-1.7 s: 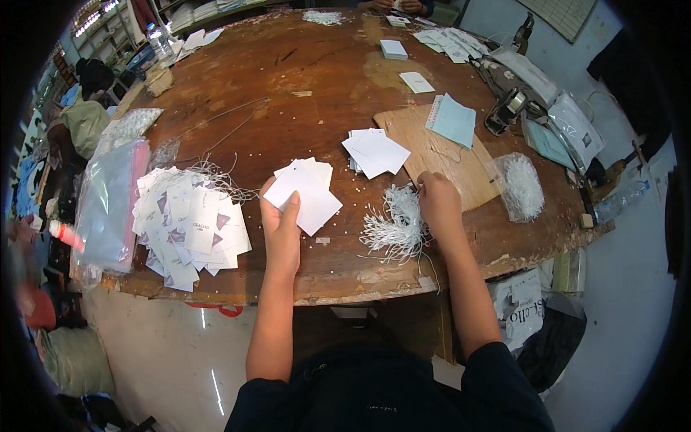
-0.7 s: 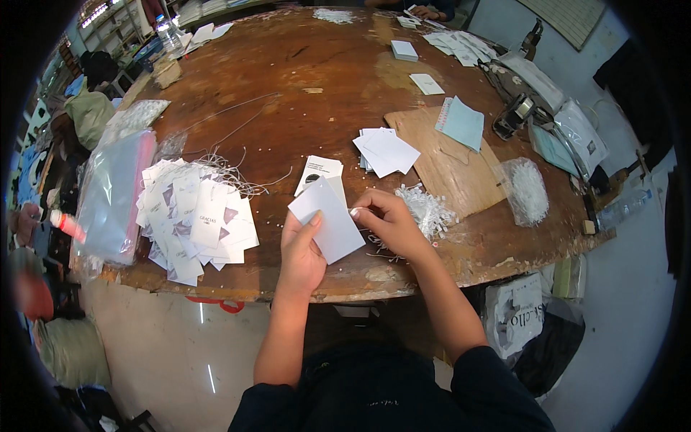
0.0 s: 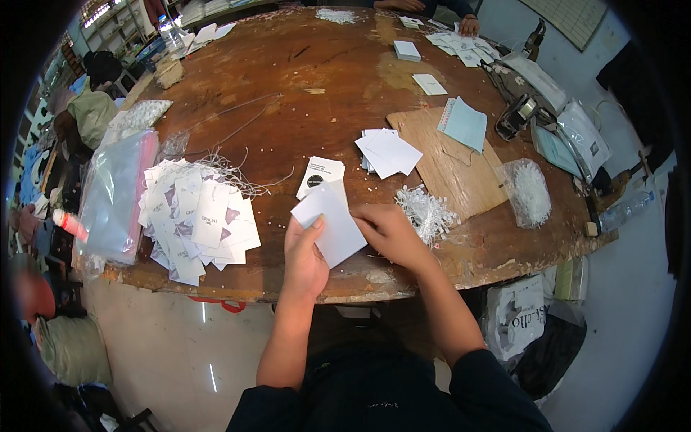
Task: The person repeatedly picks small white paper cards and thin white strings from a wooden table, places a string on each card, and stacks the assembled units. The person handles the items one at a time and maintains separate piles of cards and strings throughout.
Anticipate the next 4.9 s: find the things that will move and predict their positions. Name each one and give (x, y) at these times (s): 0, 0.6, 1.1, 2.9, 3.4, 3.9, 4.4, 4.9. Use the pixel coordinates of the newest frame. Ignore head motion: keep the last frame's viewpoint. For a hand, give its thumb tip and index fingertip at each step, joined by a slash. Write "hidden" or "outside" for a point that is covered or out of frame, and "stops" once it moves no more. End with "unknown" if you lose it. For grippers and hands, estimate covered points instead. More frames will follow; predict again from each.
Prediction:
white paper cards held as a set: (329, 225) (334, 225) (333, 227) (220, 213) stops
printed card with black circle: (321, 176) (321, 176) (321, 176) (324, 180) (321, 177) (321, 178) (294, 159) (312, 190)
white card with punched hole: (393, 153) (393, 153) (393, 153) (391, 156) (390, 151) (390, 152) (389, 152) (345, 167)
left hand: (318, 218)/(319, 195) (331, 222)/(318, 199) (332, 225)/(319, 202) (334, 196)/(311, 179) (326, 192)/(308, 174) (325, 191)/(309, 173) (300, 170)/(286, 152) (304, 190)/(304, 172)
right hand: (355, 222)/(348, 213) (353, 203)/(353, 205) (347, 201)/(351, 200) (399, 176)/(409, 160) (398, 173)/(405, 158) (395, 176)/(403, 159) (395, 175)/(405, 160) (360, 211)/(365, 184)

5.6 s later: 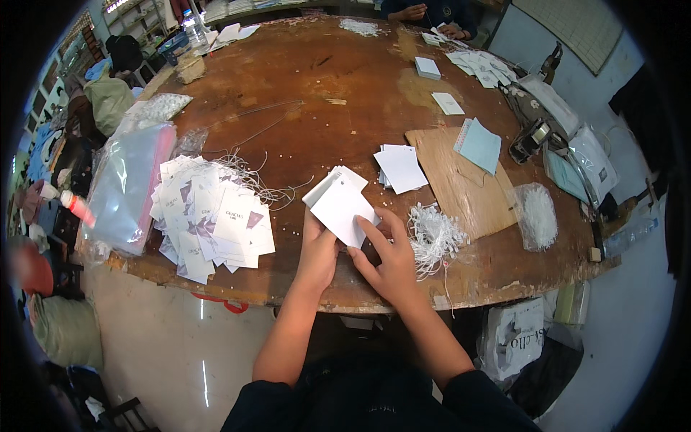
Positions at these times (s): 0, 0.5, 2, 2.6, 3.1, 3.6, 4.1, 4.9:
white card with punched hole: (345, 213) (345, 215) (343, 221) (333, 228) (336, 233) (336, 234) (339, 236) (352, 247)
thin white string: hidden hidden hidden hidden hidden (447, 188) (488, 163) (361, 207)
left hand: (338, 213)/(335, 196) (328, 207)/(351, 196) (335, 211)/(345, 195) (325, 216)/(332, 201) (330, 224)/(337, 209) (330, 225)/(338, 210) (332, 226)/(339, 215) (339, 235)/(355, 221)
right hand: (352, 251)/(360, 220) (350, 252)/(359, 222) (448, 296)/(449, 286) (457, 204)/(453, 202) (430, 197)/(433, 192) (449, 188)/(450, 181) (491, 158)/(488, 147) (365, 215)/(363, 211)

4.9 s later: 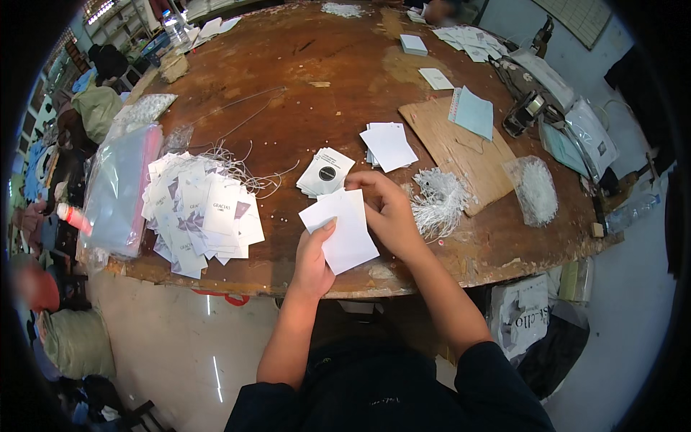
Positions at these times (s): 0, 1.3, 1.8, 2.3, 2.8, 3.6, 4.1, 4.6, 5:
white card with punched hole: (342, 230) (327, 223) (332, 219) (240, 209) (247, 217) stops
printed card with black circle: (326, 173) (326, 173) (326, 173) (326, 173) (330, 169) (305, 172) (306, 169) hidden hidden
white card with punched hole: (390, 148) (390, 148) (390, 148) (387, 144) (386, 144) (384, 142) (329, 194) (329, 201) (327, 201)
thin white string: (348, 188) (336, 194) (347, 204) hidden hidden hidden hidden hidden hidden
left hand: (327, 219)/(343, 203) (329, 220)/(330, 201) (341, 230)/(343, 226) (249, 192)/(230, 178) (337, 186)/(312, 173) (300, 174)/(290, 158) (322, 195)/(308, 175) (306, 199)/(318, 181) (317, 197)/(321, 184)
right hand: (352, 196)/(350, 193) (340, 201)/(344, 198) (348, 202)/(348, 215) (385, 160)/(403, 150) (386, 167)/(399, 154) (389, 164)/(400, 152) (340, 232)/(343, 197) (338, 239)/(337, 206) (336, 240)/(336, 208)

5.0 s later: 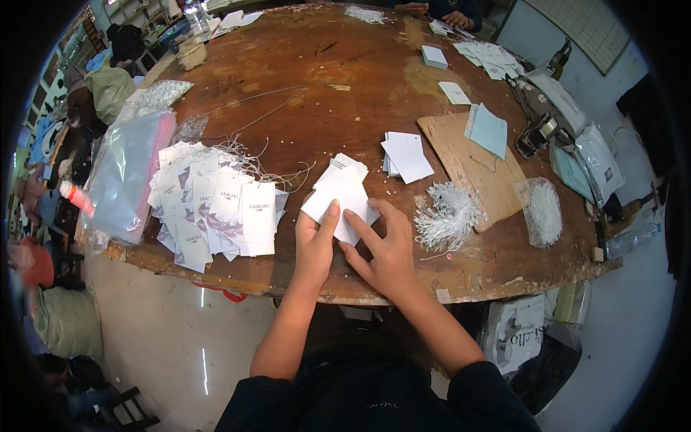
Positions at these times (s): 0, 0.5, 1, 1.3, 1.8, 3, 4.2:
white card with punched hole: (341, 206) (341, 207) (342, 211) (348, 214) (347, 215) (367, 235) (354, 225)
thin white string: hidden hidden hidden hidden (466, 191) (396, 180) (368, 202)
left hand: (333, 201)/(337, 188) (336, 203)/(335, 190) (338, 204)/(333, 189) (340, 207)/(336, 194) (341, 208)/(334, 193) (358, 224)/(360, 204) (355, 220)/(351, 203)
right hand: (347, 246)/(351, 214) (346, 248)/(350, 215) (365, 236)/(374, 208) (454, 192)/(461, 186) (459, 179)/(461, 180) (396, 184)/(395, 180) (370, 207)/(376, 203)

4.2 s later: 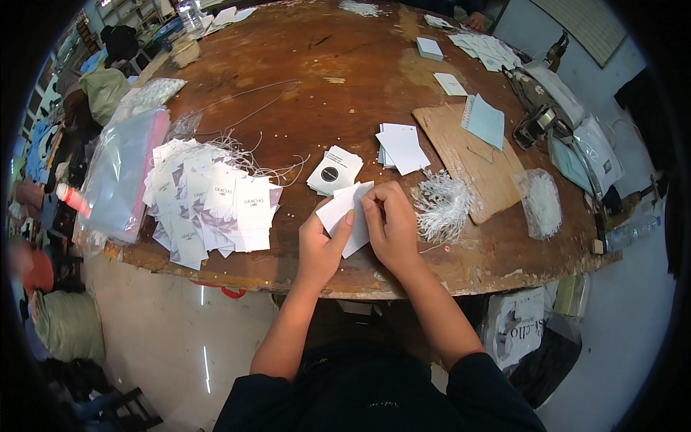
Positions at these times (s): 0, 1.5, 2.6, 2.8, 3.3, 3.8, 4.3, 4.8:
white card with punched hole: (349, 218) (220, 199) stops
printed card with black circle: (334, 172) (337, 169) (328, 175) (312, 162) hidden hidden hidden hidden
white card with punched hole: (403, 149) (398, 147) (367, 153) (343, 181) (342, 183) (340, 185) (336, 189) (339, 192)
left hand: (350, 213)/(346, 195) (343, 189)/(321, 172) (334, 181)/(320, 160) (318, 180)/(327, 162) (328, 181)/(332, 165) (328, 182)/(333, 164) (323, 181)/(325, 169) (328, 187)/(327, 171)
right hand: (366, 200)/(371, 196) (393, 171)/(412, 155) (370, 191)/(385, 161) (346, 220)/(357, 181) (345, 221)/(353, 183) (345, 223)/(350, 186) (409, 183)/(420, 168) (445, 174)/(448, 174)

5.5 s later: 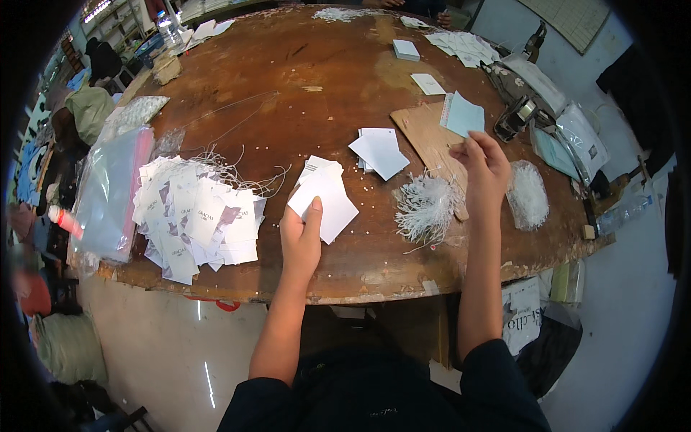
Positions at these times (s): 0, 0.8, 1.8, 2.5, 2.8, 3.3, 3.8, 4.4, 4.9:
white card with punched hole: (325, 206) (340, 214) (328, 211) (333, 208) (336, 211) (322, 200) (209, 193) (202, 207) (202, 207)
thin white string: (459, 149) (424, 134) (372, 202) (351, 187) (346, 183) (357, 187) hidden hidden hidden
left hand: (316, 199)/(313, 183) (329, 205)/(331, 190) (321, 205)/(323, 191) (330, 205)/(330, 187) (336, 210)/(334, 190) (342, 220)/(354, 205) (235, 205)/(230, 185) (326, 196)/(303, 181) (321, 188)/(301, 170)
right hand: (474, 141)/(472, 134) (413, 131)/(408, 123) (380, 171)/(386, 184) (350, 188)/(348, 188) (348, 186)/(350, 186) (356, 185)/(357, 190) (393, 158)/(392, 163) (378, 175)/(394, 160) (380, 173)/(393, 161)

